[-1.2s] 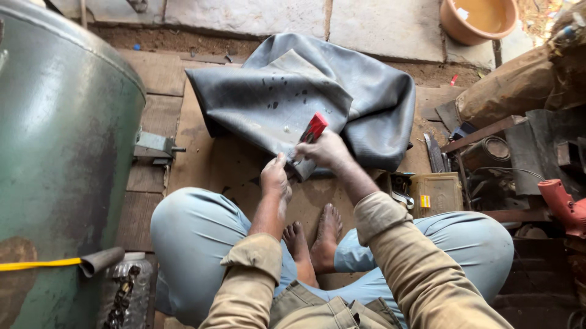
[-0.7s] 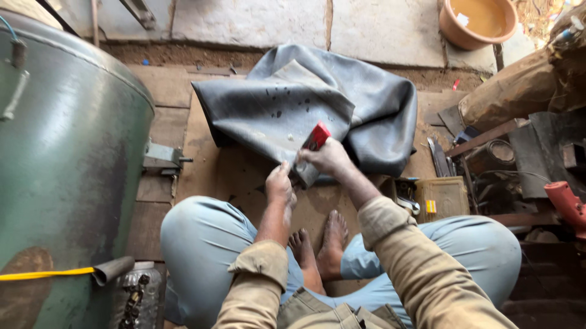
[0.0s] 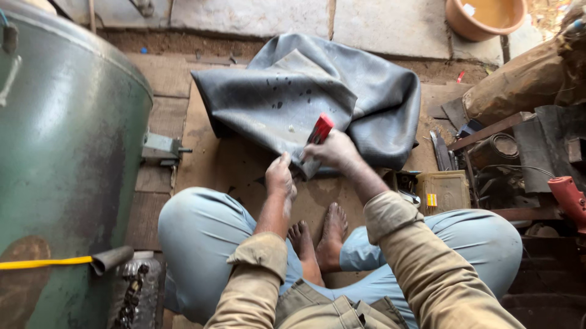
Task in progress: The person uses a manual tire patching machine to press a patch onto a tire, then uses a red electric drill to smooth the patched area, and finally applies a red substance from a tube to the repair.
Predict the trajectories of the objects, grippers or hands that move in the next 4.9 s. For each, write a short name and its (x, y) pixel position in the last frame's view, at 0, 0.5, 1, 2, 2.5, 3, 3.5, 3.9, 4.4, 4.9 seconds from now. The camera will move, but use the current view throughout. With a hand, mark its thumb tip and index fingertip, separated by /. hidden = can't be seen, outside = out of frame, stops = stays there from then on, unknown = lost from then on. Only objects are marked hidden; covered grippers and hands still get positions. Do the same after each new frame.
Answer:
red glue tube: (319, 132) (320, 134) (313, 126) (326, 131) (429, 128) (433, 175) (419, 170) stops
large grey rubber inner tube: (304, 99) (304, 98) (302, 100) (307, 101) (305, 106) (331, 104) stops
left hand: (284, 153)/(290, 152) (286, 151)/(293, 151) (285, 153)/(293, 153) (287, 154)/(293, 153) (284, 154)/(291, 160) (300, 142)/(303, 143) stops
right hand: (303, 149)/(315, 150) (305, 145)/(310, 145) (301, 144)/(313, 145) (311, 149)/(314, 152) (409, 151)/(409, 155) (413, 205)/(421, 210) (416, 204)/(414, 208) (397, 211)/(409, 212) (400, 221)/(396, 219) (402, 219)/(402, 218)

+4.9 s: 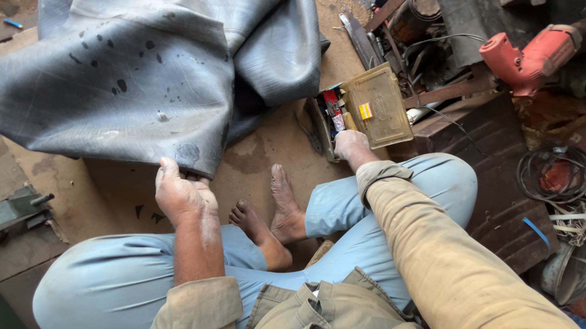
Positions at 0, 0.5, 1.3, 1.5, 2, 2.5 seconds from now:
small round blue patch: hidden hidden (354, 144) (378, 132) (382, 132) (367, 132)
large grey rubber inner tube: (174, 75) (169, 80) (169, 84) (170, 86) stops
right hand: (340, 150)/(340, 146) (343, 150)/(347, 146) (354, 141)/(350, 138) (378, 125)/(377, 127) (385, 133)/(379, 128) (379, 128)/(377, 125)

